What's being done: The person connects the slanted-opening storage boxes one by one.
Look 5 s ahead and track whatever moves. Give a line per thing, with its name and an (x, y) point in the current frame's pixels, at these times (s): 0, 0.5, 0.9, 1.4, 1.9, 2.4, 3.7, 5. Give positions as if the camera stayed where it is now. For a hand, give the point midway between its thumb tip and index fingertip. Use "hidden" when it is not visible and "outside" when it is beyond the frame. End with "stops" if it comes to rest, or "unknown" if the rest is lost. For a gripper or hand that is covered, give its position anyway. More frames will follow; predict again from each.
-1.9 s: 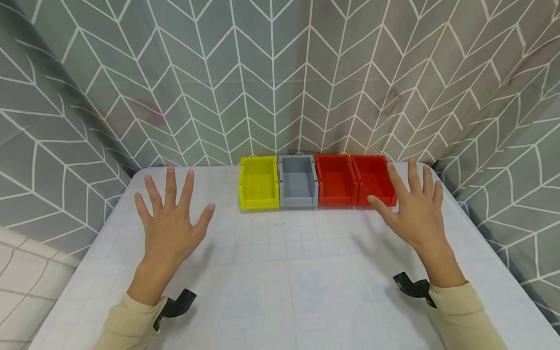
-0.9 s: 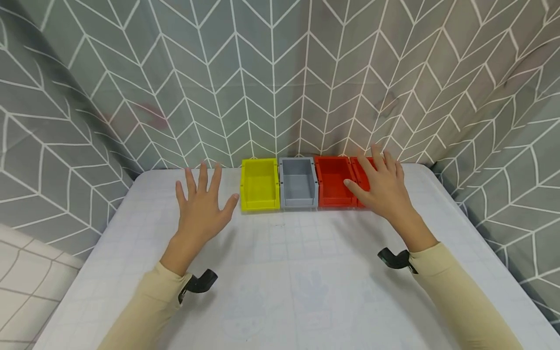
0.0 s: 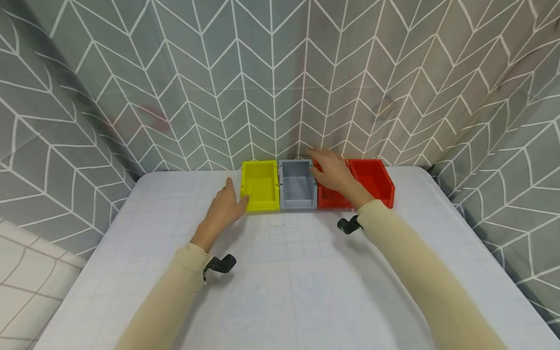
yellow storage bin: (260, 186) (260, 186) (259, 193) (252, 198) (240, 220) (240, 242) (242, 259) (241, 259)
grey storage bin: (297, 185) (298, 185) (299, 193) (297, 194) (298, 209) (298, 231) (294, 247) (294, 248)
left hand: (234, 187) (242, 195) (241, 202) (233, 211) (217, 234) (215, 261) (225, 236) (223, 238)
right hand: (307, 158) (301, 160) (302, 168) (300, 167) (299, 178) (298, 198) (292, 210) (291, 211)

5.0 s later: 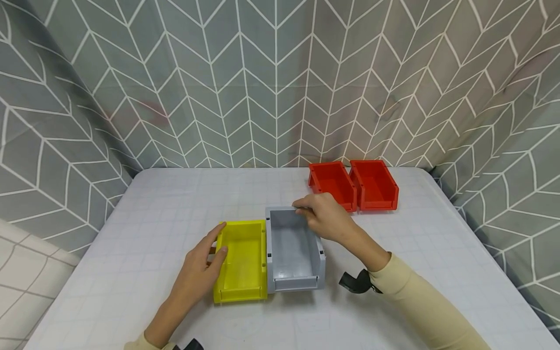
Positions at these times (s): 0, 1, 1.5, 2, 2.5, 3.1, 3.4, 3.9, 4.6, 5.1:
right hand: (293, 211) (287, 214) (285, 211) (285, 212) (270, 223) (262, 236) (261, 237) (261, 239) (262, 242) (261, 244)

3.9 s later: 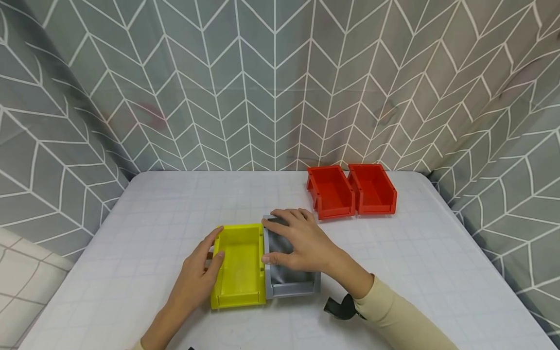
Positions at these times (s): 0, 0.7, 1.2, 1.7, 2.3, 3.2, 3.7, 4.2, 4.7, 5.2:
red storage bin: (331, 192) (331, 192) (331, 192) (331, 192) (331, 192) (331, 192) (331, 192) (331, 193) (332, 202) (332, 206)
right hand: (260, 243) (260, 246) (259, 248) (260, 249) (259, 251) (290, 213) (324, 177) (333, 172) (336, 179) (334, 181)

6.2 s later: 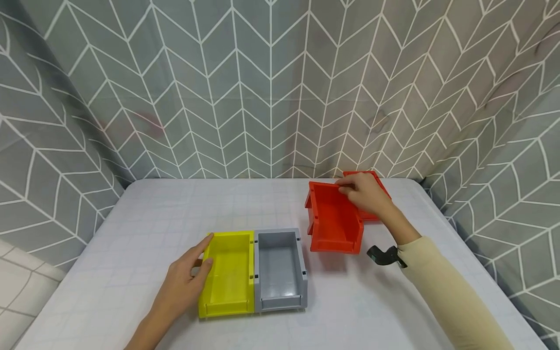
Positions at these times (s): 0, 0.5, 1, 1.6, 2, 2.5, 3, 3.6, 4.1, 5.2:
red storage bin: (335, 218) (338, 229) (335, 242) (334, 252) (333, 253) stops
right hand: (338, 187) (342, 195) (337, 208) (333, 216) (332, 217) (331, 217) (331, 217) (331, 218) (329, 219) (305, 240)

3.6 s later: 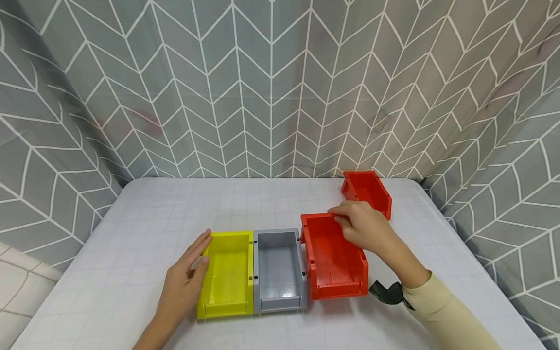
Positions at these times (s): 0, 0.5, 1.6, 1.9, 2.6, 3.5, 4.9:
red storage bin: (334, 256) (333, 256) (333, 258) (334, 259) (332, 260) (331, 262) (329, 267)
right hand: (332, 219) (330, 219) (306, 241) (304, 243) (303, 244) (302, 247) (301, 253)

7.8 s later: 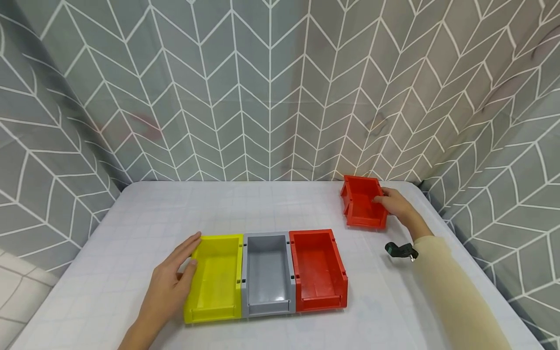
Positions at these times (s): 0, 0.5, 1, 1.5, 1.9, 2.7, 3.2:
red storage bin: (365, 202) (365, 207) (364, 212) (364, 215) (366, 216) (372, 223) (370, 232)

